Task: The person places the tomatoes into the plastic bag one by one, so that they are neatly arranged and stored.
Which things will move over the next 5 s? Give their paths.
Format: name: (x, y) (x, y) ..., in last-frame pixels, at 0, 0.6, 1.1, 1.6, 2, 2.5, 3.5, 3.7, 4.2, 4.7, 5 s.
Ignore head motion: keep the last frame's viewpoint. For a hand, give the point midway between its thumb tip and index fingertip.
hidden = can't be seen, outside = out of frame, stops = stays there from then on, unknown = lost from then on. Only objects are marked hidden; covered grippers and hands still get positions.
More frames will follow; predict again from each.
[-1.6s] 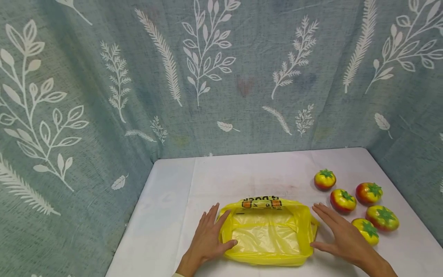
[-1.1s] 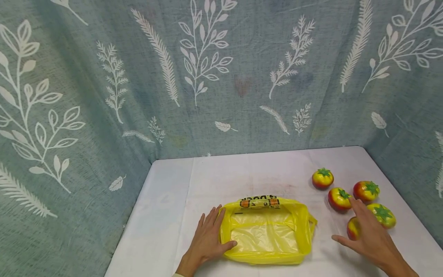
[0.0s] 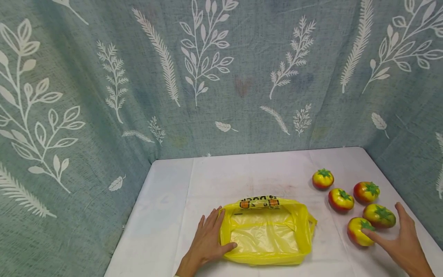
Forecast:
yellow-red tomato: (379, 216) (379, 216) (379, 216) (379, 216) (379, 216) (380, 216) (381, 207) (375, 204) (355, 203) (337, 201) (331, 200)
right hand: (372, 215) (388, 222) (393, 216) (384, 210) (378, 207) (371, 207) (373, 199) (367, 196) (343, 195) (323, 194) (318, 192)

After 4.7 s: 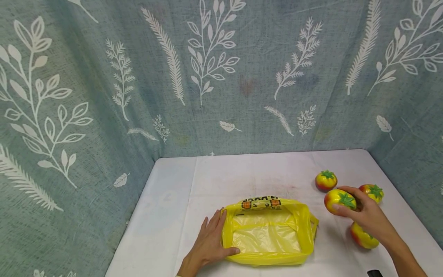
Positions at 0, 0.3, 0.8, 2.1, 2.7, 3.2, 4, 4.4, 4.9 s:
yellow-red tomato: (341, 202) (335, 201) (325, 200) (284, 210) (270, 215) (260, 221) (247, 236) (245, 239) (244, 239)
right hand: (326, 195) (321, 194) (311, 193) (267, 208) (254, 213) (244, 220) (232, 234) (230, 237) (230, 239)

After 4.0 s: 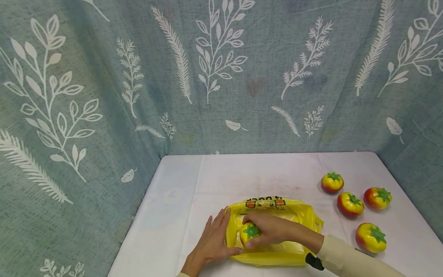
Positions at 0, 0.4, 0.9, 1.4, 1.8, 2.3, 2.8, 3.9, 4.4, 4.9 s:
right hand: (236, 232) (234, 236) (233, 237) (232, 239) (232, 241) (233, 240) (236, 236) (265, 223) (291, 213) (323, 212)

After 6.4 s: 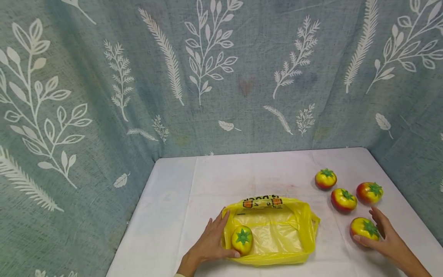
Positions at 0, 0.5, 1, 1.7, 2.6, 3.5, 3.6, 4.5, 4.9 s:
yellow-red tomato: (364, 232) (365, 232) (364, 231) (364, 228) (355, 219) (340, 211) (338, 210) (326, 207) (318, 206)
right hand: (354, 217) (350, 221) (347, 224) (348, 221) (340, 212) (325, 205) (321, 205) (309, 204) (301, 203)

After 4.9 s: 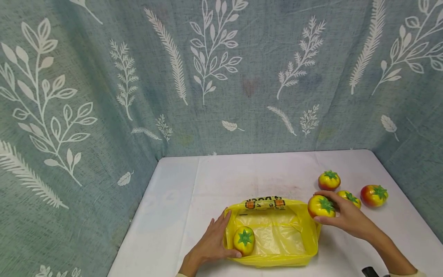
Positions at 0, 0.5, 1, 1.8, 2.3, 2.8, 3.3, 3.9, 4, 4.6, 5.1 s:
yellow-red tomato: (322, 208) (314, 208) (310, 209) (303, 211) (298, 212) (291, 217) (284, 220) (278, 223) (277, 224) (272, 228) (270, 231)
right hand: (305, 204) (297, 204) (294, 206) (286, 208) (281, 210) (274, 215) (267, 219) (261, 224) (260, 224) (256, 228) (254, 230)

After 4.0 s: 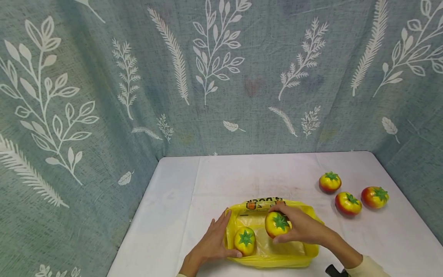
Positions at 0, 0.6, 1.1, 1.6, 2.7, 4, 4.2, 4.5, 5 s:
yellow-red tomato: (278, 225) (274, 229) (271, 232) (269, 234) (266, 239) stops
right hand: (261, 225) (257, 229) (255, 231) (253, 234) (250, 238) (250, 239) (251, 236) (253, 232) (262, 223)

